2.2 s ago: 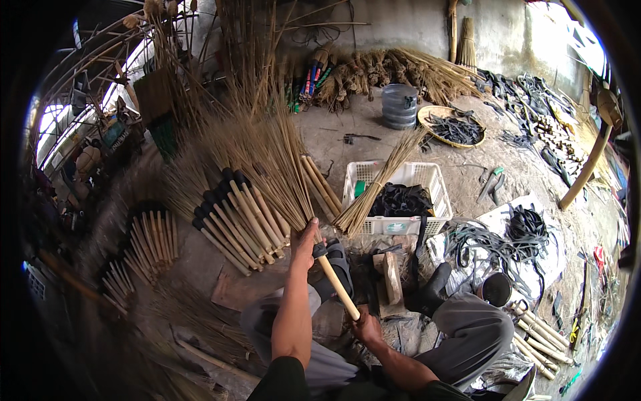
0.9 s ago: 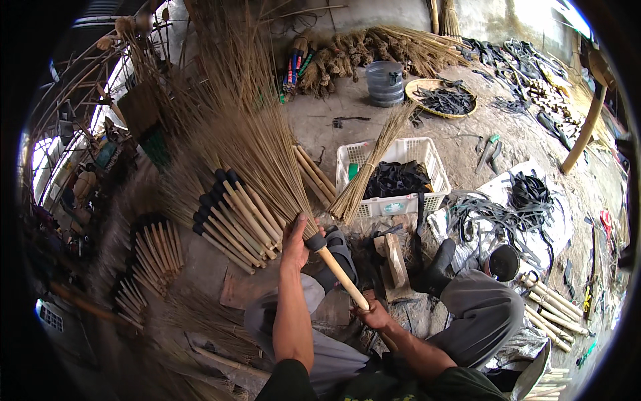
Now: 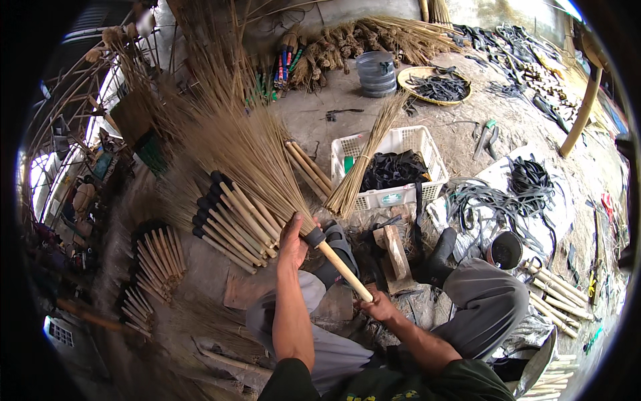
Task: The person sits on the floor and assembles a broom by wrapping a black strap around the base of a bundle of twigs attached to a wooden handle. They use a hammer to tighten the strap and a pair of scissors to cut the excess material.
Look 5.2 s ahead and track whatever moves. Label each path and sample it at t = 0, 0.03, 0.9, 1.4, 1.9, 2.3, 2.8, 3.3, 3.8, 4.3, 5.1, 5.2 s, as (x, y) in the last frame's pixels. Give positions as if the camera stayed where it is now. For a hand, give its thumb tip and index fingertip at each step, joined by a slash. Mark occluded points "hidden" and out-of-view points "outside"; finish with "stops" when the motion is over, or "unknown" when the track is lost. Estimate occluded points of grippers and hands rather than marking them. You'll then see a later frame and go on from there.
twig broom with wooden handle: (288, 204) (288, 203) (300, 207) (316, 198) (333, 186) (371, 174) (483, 172) (438, 220) (420, 229) (408, 217) stops
left hand: (297, 213)/(305, 212) (299, 213)/(305, 213) (318, 213)/(312, 216) (333, 208)/(329, 207) (354, 219)/(349, 220) (389, 222)/(376, 215) (430, 221)/(413, 185) (360, 269)/(358, 263) (349, 272)/(347, 266) (345, 265)/(341, 259) (338, 261)/(334, 256) (340, 257)/(336, 251)
right hand: (355, 304)/(356, 305) (353, 304)/(354, 304) (365, 303)/(370, 293) (365, 300)/(370, 295) (366, 276)/(376, 259) (359, 170)/(384, 147) (479, 160)/(483, 157) (445, 230)/(445, 229) (519, 359)/(518, 357) (505, 385)/(510, 380) (506, 375)/(504, 377) (526, 366)/(522, 367)

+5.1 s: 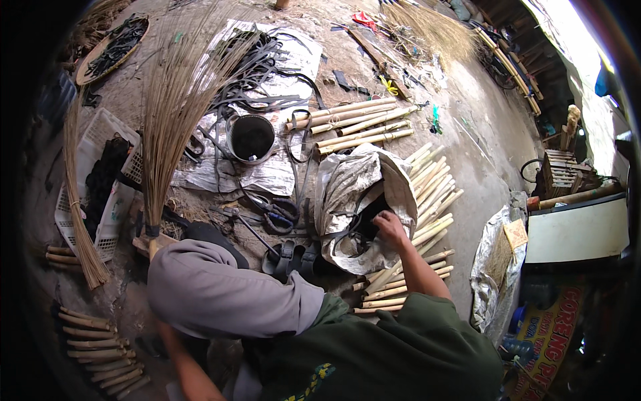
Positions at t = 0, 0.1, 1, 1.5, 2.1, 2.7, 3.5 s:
twig broom with wooden handle: (155, 195) (155, 195) (163, 196) (176, 192) (179, 193) (168, 195) (171, 195)
thin black rubber strap: hidden (377, 212) (285, 170) (159, 183) (155, 191) (169, 207) (188, 211)
left hand: (157, 295)/(151, 294) (153, 292)/(148, 290) (160, 229)/(144, 221) (182, 212)/(171, 213) (184, 214)/(171, 214) (156, 210)/(171, 207) (161, 202)/(178, 211)
right hand: (377, 219)/(377, 221) (387, 201)/(383, 204) (282, 165)/(278, 166) (162, 185)/(162, 179) (156, 189)/(154, 183) (170, 208)/(181, 208) (201, 216)/(209, 218)

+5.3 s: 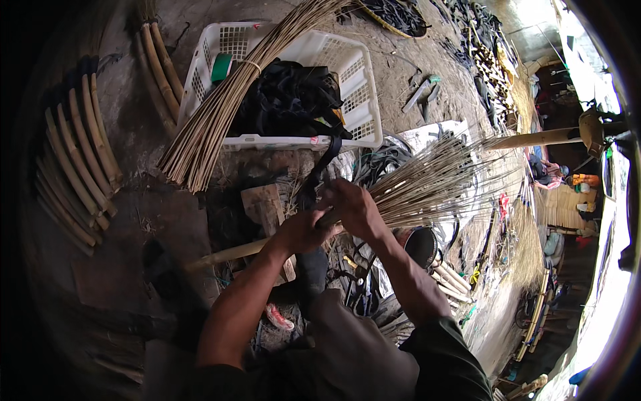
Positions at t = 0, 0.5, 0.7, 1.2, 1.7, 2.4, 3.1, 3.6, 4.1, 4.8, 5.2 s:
thin black rubber strap: (329, 216) (349, 221) (353, 220) (344, 222) (341, 224) (339, 224) (334, 238) (321, 234) (330, 239) (341, 245) (351, 238)
left hand: (338, 230)/(326, 220) (333, 230)/(331, 221) (332, 234)/(332, 211) (336, 233)/(320, 218) (334, 239)/(324, 218) (335, 230)/(319, 215) (323, 243)/(319, 230) (329, 236)/(320, 223) (333, 244)/(315, 224) (339, 243)/(320, 227) (349, 228)/(331, 236)
right hand: (329, 197)/(328, 197) (362, 249)/(352, 252) (354, 238)/(345, 240) (345, 237)/(337, 237) (342, 240)/(335, 239) (342, 235)/(336, 235) (344, 253)/(334, 251) (326, 249)/(321, 250) (334, 261)/(329, 263) (352, 266)/(341, 272) (359, 262)/(348, 263)

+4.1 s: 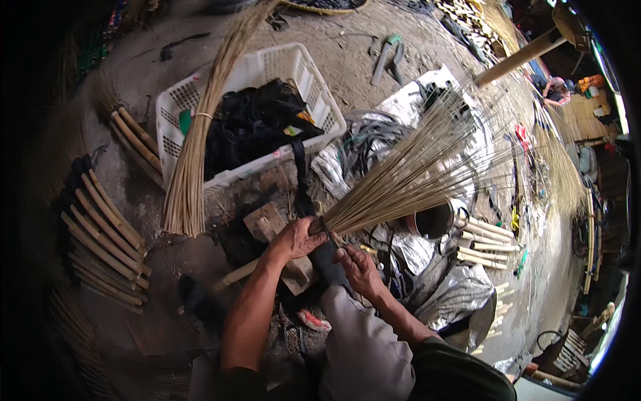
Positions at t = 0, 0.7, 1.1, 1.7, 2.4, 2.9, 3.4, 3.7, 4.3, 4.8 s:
twig broom with wooden handle: (343, 216) (344, 215) (351, 208) (348, 212) (350, 212) (349, 210) (366, 200) (356, 205) (355, 214) (352, 213)
thin black rubber strap: (330, 237) (338, 240) (340, 231) (316, 218) (344, 223) (335, 217) (339, 216) (335, 216) (339, 225) (333, 223)
left hand: (336, 239)/(318, 225) (341, 237)/(323, 227) (344, 221)/(335, 232) (333, 205)/(343, 224) (330, 207)/(338, 228) (336, 218)/(336, 217) (341, 231)/(330, 202) (343, 228)/(327, 204) (339, 232)/(335, 222) (336, 232)/(326, 218)
right hand: (340, 256)/(338, 259) (352, 257)/(347, 264) (354, 252)/(347, 255) (317, 181)/(321, 197) (351, 239)/(352, 247) (346, 216)/(344, 215) (345, 197)/(345, 215) (338, 224)/(340, 228) (349, 242)/(349, 237) (337, 250)/(347, 243)

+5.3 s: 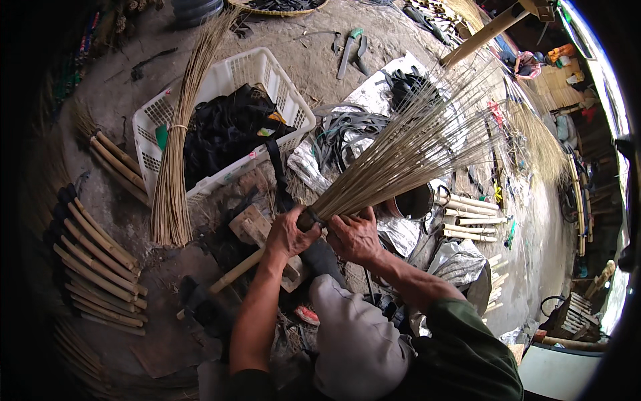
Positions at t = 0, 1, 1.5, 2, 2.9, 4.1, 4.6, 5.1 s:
twig broom with wooden handle: (330, 204) (332, 200) (343, 95) (202, 128) hidden (78, 332) (93, 202) outside
thin black rubber strap: (316, 217) (314, 214) (331, 129) (243, 207) (110, 384) (104, 356) (92, 247) outside
left hand: (321, 225)/(309, 212) (324, 226)/(303, 198) (362, 158)/(345, 133) (300, 234)/(261, 190) unknown
right hand: (331, 236)/(332, 224) (345, 275)/(349, 273) (392, 238)/(388, 231) (181, 243)/(188, 129) (145, 364)/(128, 333) (194, 338)/(189, 329) (182, 301)/(189, 286) (259, 201)/(239, 164)

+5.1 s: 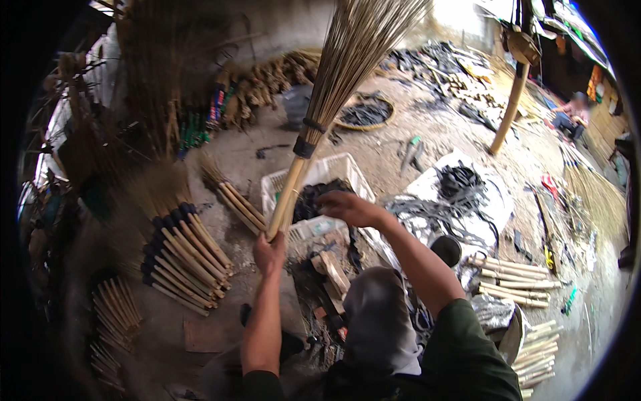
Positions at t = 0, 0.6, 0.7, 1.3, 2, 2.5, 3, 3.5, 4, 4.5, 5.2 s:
twig broom with wooden handle: (319, 117) (378, 241) (371, 240) (372, 229) stops
thin black rubber strap: (314, 125) (372, 247) (367, 246) (365, 236) stops
wide black strap: (353, 246) (353, 246) (351, 237) (367, 253) (360, 273) (364, 263) (332, 241) (333, 238) (341, 236) (326, 263) (344, 249)
black-handled scissors: hidden hidden hidden hidden hidden hidden hidden hidden hidden (421, 312) (440, 331)
left hand: (280, 230)/(271, 235) (317, 300)/(309, 303) (316, 301)/(307, 304) (344, 282)/(346, 277) (367, 288)/(372, 291) (368, 274)/(373, 273) (339, 251)/(344, 247) (331, 249)/(339, 240) (338, 243)/(343, 244) (318, 263)/(319, 263) (340, 262)/(345, 257)
right hand: (327, 212)/(323, 199) (372, 280)/(376, 279) (362, 278)/(370, 276) (380, 286)/(385, 285) (398, 300)/(400, 294) (367, 247)/(361, 252) (350, 258)/(348, 257) (347, 252)/(346, 256) (357, 247)/(355, 246) (424, 326)/(429, 321) (428, 332)/(431, 335)

